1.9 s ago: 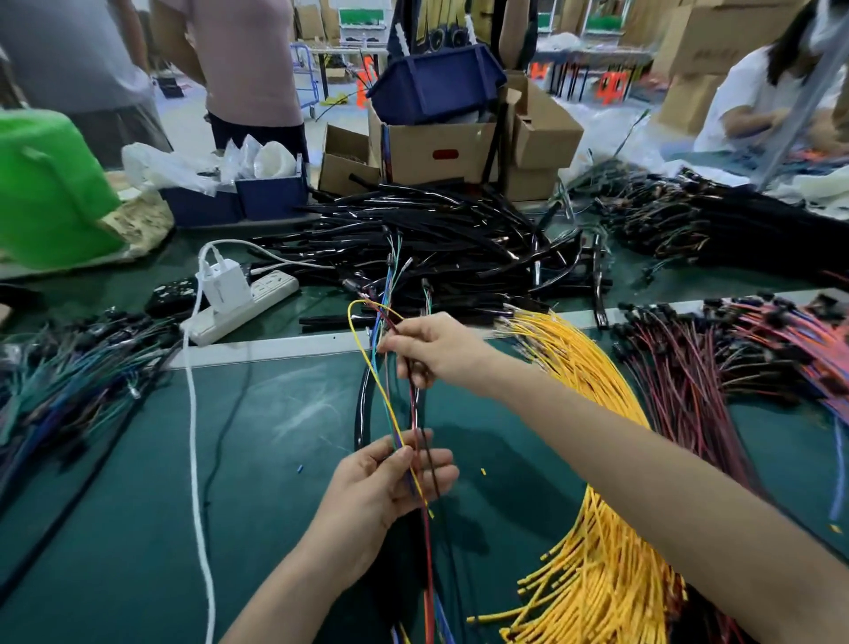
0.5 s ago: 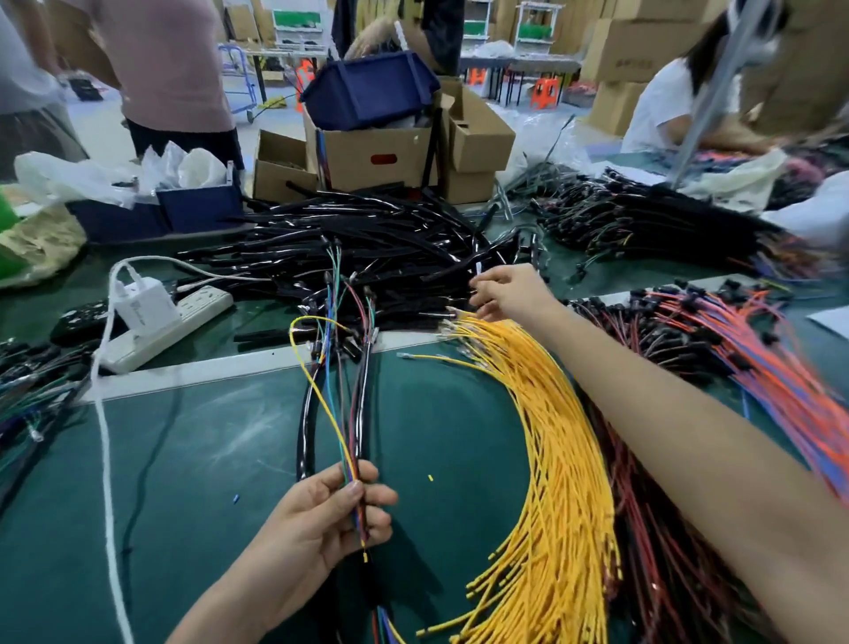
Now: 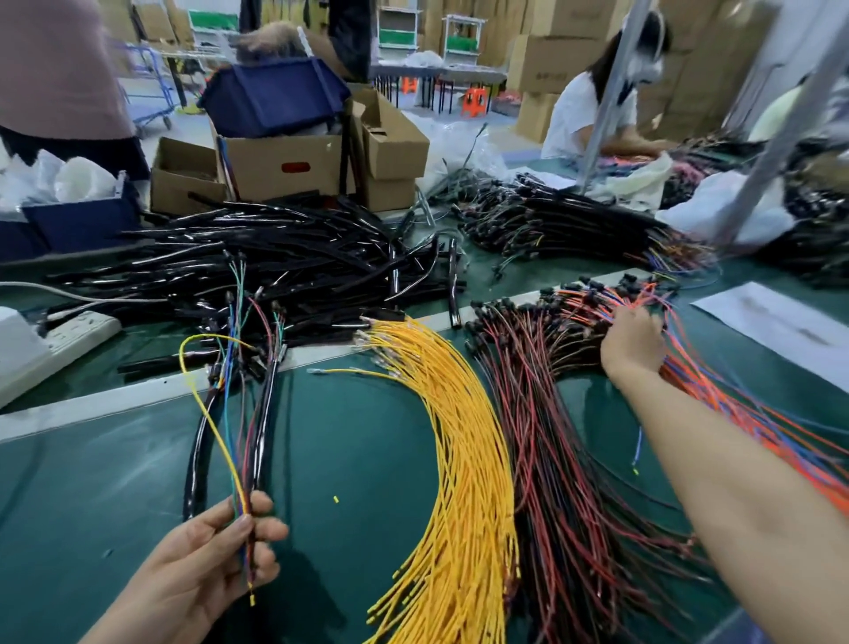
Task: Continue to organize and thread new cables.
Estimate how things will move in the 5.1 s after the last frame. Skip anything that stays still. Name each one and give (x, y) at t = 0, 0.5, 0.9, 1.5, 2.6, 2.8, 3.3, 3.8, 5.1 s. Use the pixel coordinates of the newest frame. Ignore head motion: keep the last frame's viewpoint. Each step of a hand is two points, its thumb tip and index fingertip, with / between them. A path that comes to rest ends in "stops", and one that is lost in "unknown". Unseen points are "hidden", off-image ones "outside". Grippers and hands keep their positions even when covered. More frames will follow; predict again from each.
multicolored wire bundle: (236, 451) (236, 448) (237, 453) (237, 461) (235, 460) (233, 461) (239, 454) (270, 436) (279, 453)
orange and blue wire: hidden (654, 305) (667, 296) (456, 229) (256, 409) (260, 379) (271, 414) (302, 400) (306, 410)
left hand: (252, 524)/(268, 522) (213, 519)/(276, 489) (253, 523)/(273, 519) (260, 522)/(282, 505) (258, 514)/(294, 490) (258, 517)/(293, 498) (265, 519)/(294, 509) (116, 498)/(120, 494) (129, 513)/(137, 476)
right hand: (631, 330)/(627, 324) (632, 330)/(635, 319) (664, 306)/(677, 291) (495, 65)/(464, 104) (267, 357)/(260, 344) (286, 314)/(273, 296) (250, 333)/(254, 316) (161, 511)/(147, 481) (202, 490)/(185, 460)

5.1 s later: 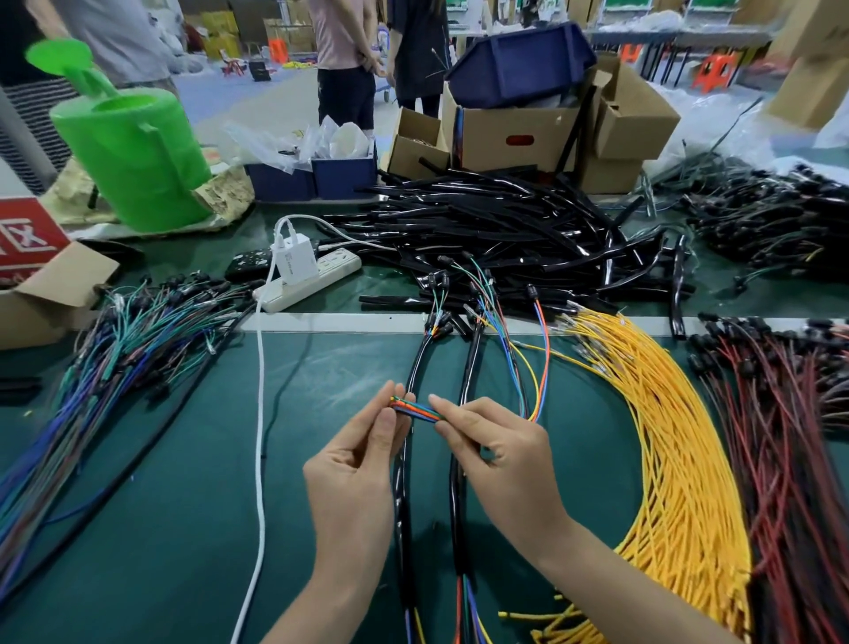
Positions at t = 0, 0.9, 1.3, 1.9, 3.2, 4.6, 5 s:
multicolored wire bundle: (511, 409) (533, 418) (542, 424) (543, 427) (547, 418) stops
orange and blue wire: (544, 378) (561, 378) (564, 380) (568, 378) (566, 372) stops
black plastic sleeve: (405, 304) (411, 289) (429, 241) (406, 298) (233, 523) (254, 536) (254, 536)
left hand: (394, 414)/(401, 388) (373, 282)/(371, 279) (384, 194)/(394, 191) (381, 300)/(370, 278) (398, 434)/(412, 427) (418, 432)/(432, 417) (420, 439)/(435, 426)
right hand: (441, 417)/(432, 387) (433, 440)/(417, 417) (439, 439)/(424, 417) (435, 439)/(421, 419) (443, 426)/(435, 410) (443, 432)/(438, 430) (447, 437)/(441, 435)

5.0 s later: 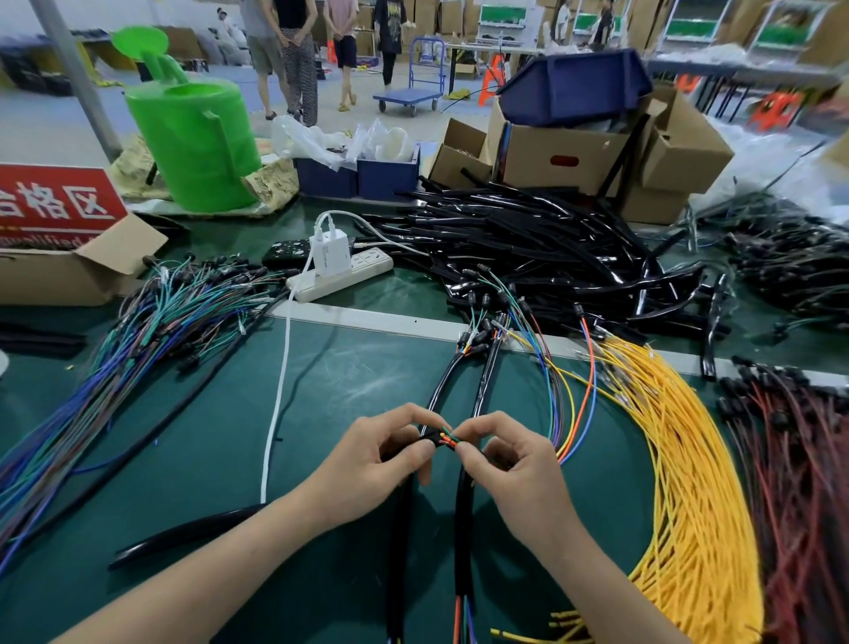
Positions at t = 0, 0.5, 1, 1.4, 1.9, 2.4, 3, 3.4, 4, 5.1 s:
multicolored wire bundle: (560, 441) (561, 445) (562, 452) (557, 452) (559, 453) (556, 452) (559, 446) (553, 446) (550, 445) (476, 435)
orange and blue wire: (589, 396) (591, 397) (592, 400) (592, 400) (593, 399) (591, 398) (590, 395) (590, 396) (587, 398) (561, 364)
black plastic sleeve: (263, 513) (262, 513) (255, 521) (241, 522) (250, 522) (416, 474) (419, 473) (296, 526) (302, 518) (258, 511)
left hand: (432, 443)/(448, 432) (432, 447)/(457, 431) (442, 456)/(458, 449) (437, 460)/(424, 491) (431, 453)/(439, 498) (433, 455)/(443, 491) (431, 455)/(440, 484) (433, 458)/(441, 490) (447, 472)/(448, 499) (413, 436)/(421, 465)
right hand: (459, 445)/(454, 442) (462, 449)/(452, 451) (458, 460)/(451, 459) (436, 473)/(437, 464) (440, 467)/(448, 467) (443, 465)/(443, 469) (442, 462)/(448, 467) (446, 465)/(446, 469) (445, 472)/(454, 457) (454, 443)/(506, 440)

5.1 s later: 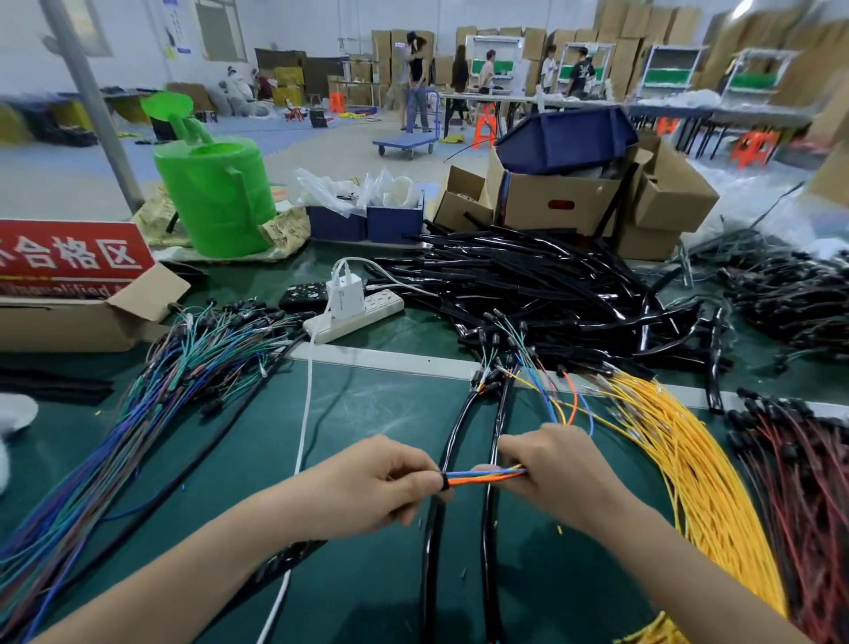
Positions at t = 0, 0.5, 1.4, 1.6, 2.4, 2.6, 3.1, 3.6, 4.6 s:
multicolored wire bundle: (497, 474) (491, 441) (493, 430) (489, 427) (505, 415) (500, 404) (516, 411) (517, 449) (534, 440)
black plastic sleeve: (295, 555) (298, 554) (320, 580) (323, 591) (336, 592) (341, 589) (368, 564) (361, 557) (388, 551)
left hand: (440, 476)/(448, 505) (446, 458)/(455, 493) (452, 458)/(460, 501) (456, 455)/(462, 495) (452, 467)/(455, 509) (448, 463)/(455, 509) (476, 454)/(485, 492) (492, 453)/(499, 499) (513, 453)/(501, 495)
right hand: (476, 482)/(528, 478) (475, 434)/(513, 440) (453, 418)/(494, 432) (441, 406)/(483, 423) (480, 381)/(515, 405) (489, 358)/(520, 375) (489, 391)/(524, 400) (489, 424)/(528, 445) (523, 431)/(547, 427)

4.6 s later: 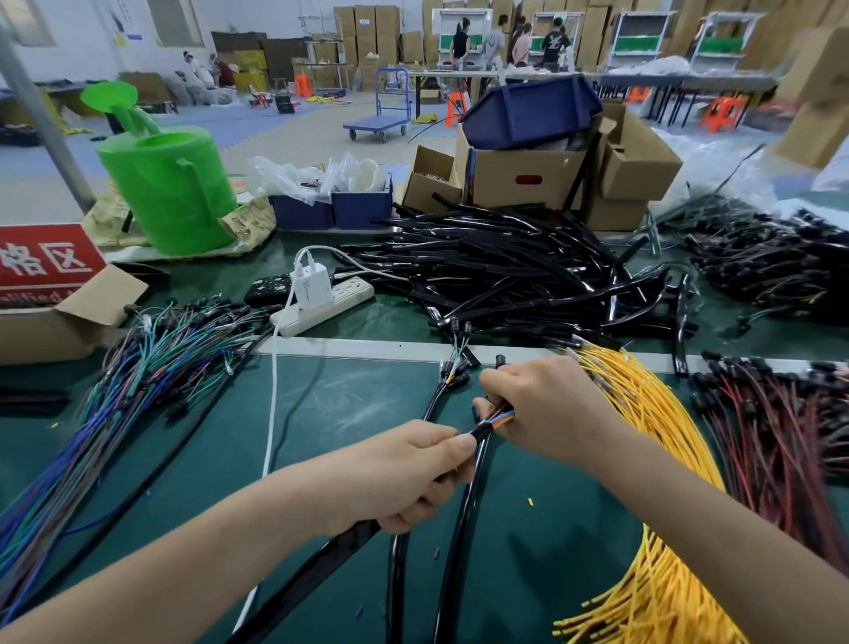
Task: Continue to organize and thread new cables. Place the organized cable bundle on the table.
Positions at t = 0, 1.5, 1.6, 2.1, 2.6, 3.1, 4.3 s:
multicolored wire bundle: (500, 417) (617, 314) (580, 327) (535, 268) (497, 387) (474, 359) (480, 355)
black plastic sleeve: (352, 540) (457, 432) (446, 428) (483, 459) (475, 502) (442, 513) (458, 457)
black sleeved cable: (399, 542) (399, 542) (399, 542) (399, 542) (402, 486) (417, 512) (418, 458)
left hand: (475, 433)/(463, 475) (377, 542)/(370, 586) (392, 524)/(384, 602) unknown
right hand: (489, 409)/(511, 403) (595, 327)/(642, 292) (584, 328)/(567, 335) (502, 304)/(487, 312) (450, 482)/(466, 416) (408, 422)/(433, 376) (412, 431)/(420, 390)

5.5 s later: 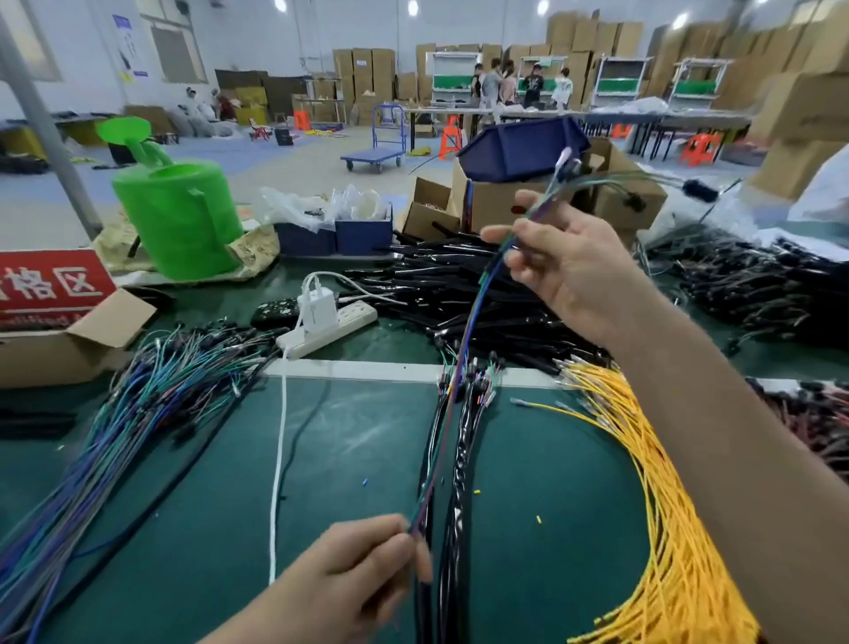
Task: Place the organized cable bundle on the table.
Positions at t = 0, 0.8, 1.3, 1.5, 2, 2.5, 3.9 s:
blue and green wire bundle: (458, 365) (487, 429) (481, 430) (482, 431) (484, 430) (485, 435) (483, 438)
yellow wire: hidden (628, 423) (577, 340) (523, 379) (494, 420) (497, 425) (495, 428)
red and black wire: hidden hidden hidden hidden hidden (758, 479) (499, 469)
left hand: (417, 532)/(424, 579) (491, 520)/(510, 537) (486, 519)/(504, 525) (493, 519)/(511, 514) (495, 522)/(502, 525) (486, 523)/(500, 526) (491, 531)/(500, 540)
right hand: (512, 230)/(513, 211) (643, 436)/(632, 442) (594, 257)/(592, 259) (528, 308)/(526, 312) (544, 367)/(534, 352) (732, 424)/(732, 423) (507, 396)/(506, 405)

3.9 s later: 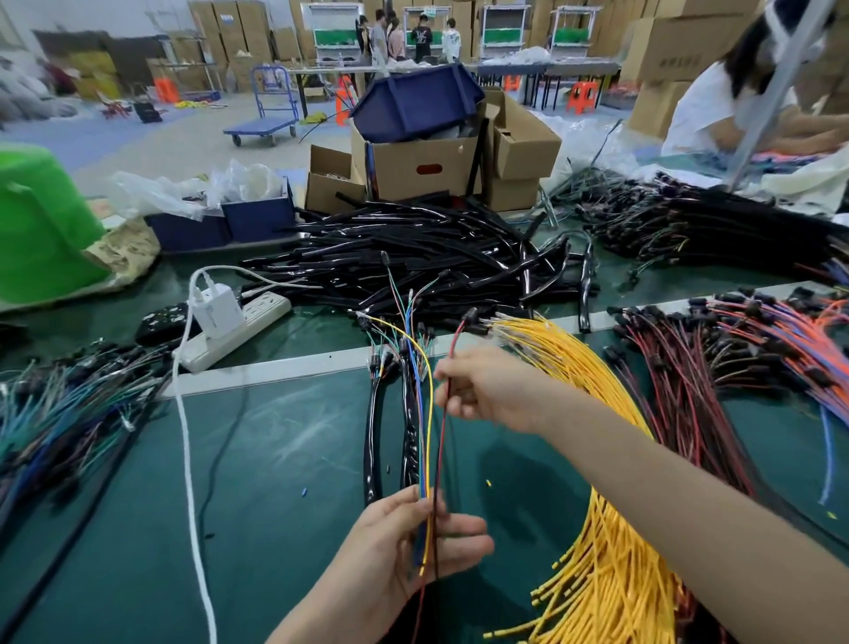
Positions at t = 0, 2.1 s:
left hand: (443, 512)/(453, 517) (430, 475)/(459, 491)
right hand: (439, 368)/(439, 377) (845, 324)/(834, 318)

